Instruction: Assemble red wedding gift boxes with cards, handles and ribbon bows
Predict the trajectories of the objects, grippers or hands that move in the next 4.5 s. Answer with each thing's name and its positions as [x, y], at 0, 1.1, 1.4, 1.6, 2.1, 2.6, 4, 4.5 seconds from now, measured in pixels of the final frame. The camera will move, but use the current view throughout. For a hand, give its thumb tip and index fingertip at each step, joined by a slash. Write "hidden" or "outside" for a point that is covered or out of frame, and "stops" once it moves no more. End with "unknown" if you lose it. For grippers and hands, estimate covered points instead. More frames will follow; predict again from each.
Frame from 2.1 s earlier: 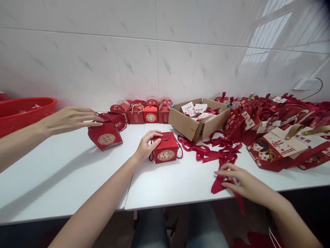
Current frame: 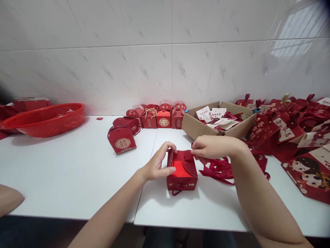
red satin ribbon: [206, 167] [207, 171] [206, 171] [206, 171] [206, 171] [207, 173] [205, 152] [192, 168]
left hand: [176, 169]/[176, 153] [175, 170]/[176, 156] [175, 170]/[174, 157] [175, 169]/[174, 156] [175, 168]/[172, 156] [174, 167]/[172, 156] [176, 166]/[177, 150] [165, 147]/[168, 148]
right hand: [195, 155]/[205, 160] [191, 162]/[202, 165] [188, 161]/[194, 159] [187, 160]/[184, 154] [184, 162]/[179, 157] [192, 164]/[189, 163] [243, 100]/[231, 112] [175, 147]/[172, 142]

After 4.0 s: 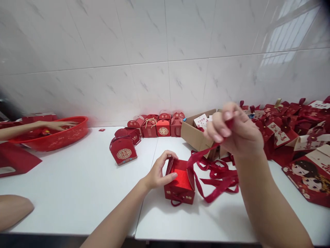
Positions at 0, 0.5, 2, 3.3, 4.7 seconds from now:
red satin ribbon: [199, 160] [192, 176] [181, 168] [181, 172] [180, 168]
left hand: [176, 174]/[176, 158] [165, 156]/[168, 157] [156, 142]/[162, 148] [120, 132]/[115, 128] [146, 113]/[144, 103]
right hand: [226, 113]/[219, 123] [174, 156]/[171, 151] [192, 199]/[202, 205] [225, 151]/[232, 161] [207, 138]/[202, 134]

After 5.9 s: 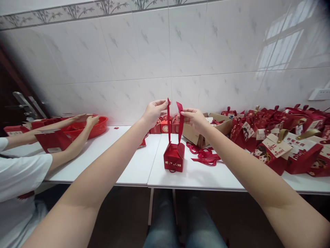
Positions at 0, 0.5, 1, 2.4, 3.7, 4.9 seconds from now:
red satin ribbon: [175, 136] [176, 127] [176, 126] [171, 132] [176, 149] [177, 150]
left hand: [171, 101]/[171, 104] [177, 105]/[177, 104] [175, 108]/[179, 105] [174, 131]/[174, 129] [140, 149]/[138, 151] [175, 146]/[169, 146]
right hand: [180, 113]/[180, 113] [172, 109]/[173, 111] [176, 109]/[177, 111] [177, 125]/[172, 125] [217, 154]/[217, 154] [179, 148]/[185, 147]

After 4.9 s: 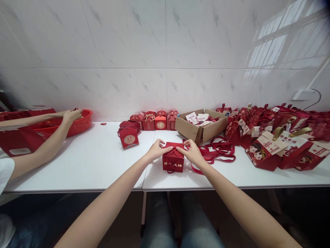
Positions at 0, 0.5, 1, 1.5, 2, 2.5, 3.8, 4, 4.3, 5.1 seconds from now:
red gift box with cord handles: [173, 158] [174, 158] [174, 158] [174, 158] [174, 158] [174, 158] [173, 161] [173, 160] [174, 161] [174, 166]
left hand: [172, 146]/[165, 145] [169, 144]/[158, 148] [166, 142]/[162, 141] [177, 138]/[174, 143] [164, 139]/[163, 140] [167, 143]/[160, 147] [170, 149]/[170, 147] [169, 149]/[170, 149] [170, 148]/[173, 148] [175, 152]/[177, 150]
right hand: [178, 147]/[183, 145] [181, 145]/[189, 152] [185, 148]/[188, 153] [178, 142]/[178, 141] [175, 144]/[173, 145] [175, 148]/[172, 149] [172, 148]/[170, 148] [172, 150]/[169, 149] [175, 148]/[173, 150] [177, 149]/[174, 151]

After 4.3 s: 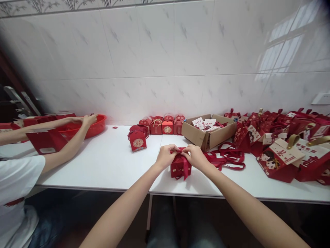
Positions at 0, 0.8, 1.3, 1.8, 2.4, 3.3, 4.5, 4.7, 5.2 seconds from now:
red satin ribbon: [181, 155] [183, 158] [182, 156] [183, 159] [180, 158] [182, 155] [187, 158] stops
left hand: [177, 151]/[180, 152] [181, 156]/[184, 154] [179, 154]/[182, 155] [178, 153]/[182, 155] [173, 154]/[176, 155] [181, 156]/[177, 157] [184, 158]/[176, 157] [184, 157]/[177, 157] [187, 159]/[178, 157]
right hand: [182, 152]/[179, 154] [184, 153]/[181, 155] [187, 157]/[185, 156] [184, 149]/[184, 147] [189, 158]/[181, 158] [185, 154]/[183, 153] [192, 153]/[194, 157] [192, 152]/[193, 156] [192, 150]/[192, 153]

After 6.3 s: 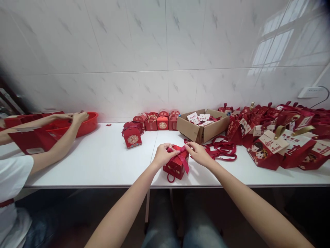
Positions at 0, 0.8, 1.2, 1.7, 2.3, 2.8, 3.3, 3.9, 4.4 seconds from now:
red gift box with cord handles: [176, 163] [175, 163] [176, 163] [176, 163] [175, 163] [176, 165] [176, 164] [177, 161] [257, 164]
red satin ribbon: [181, 153] [180, 153] [176, 153] [175, 152] [173, 153] [173, 152] [176, 154] [176, 153] [258, 153]
left hand: [180, 151]/[172, 153] [179, 151]/[172, 153] [172, 143]/[175, 143] [174, 143]/[176, 146] [173, 145]/[177, 149] [173, 147]/[171, 153] [164, 143]/[168, 144] [159, 163]/[160, 158] [158, 162]/[159, 157]
right hand: [186, 145]/[185, 149] [183, 147]/[186, 151] [184, 143]/[184, 146] [174, 152]/[175, 154] [175, 152]/[174, 154] [175, 154]/[175, 156] [187, 144]/[181, 146] [178, 174]/[189, 152] [250, 170]/[271, 166]

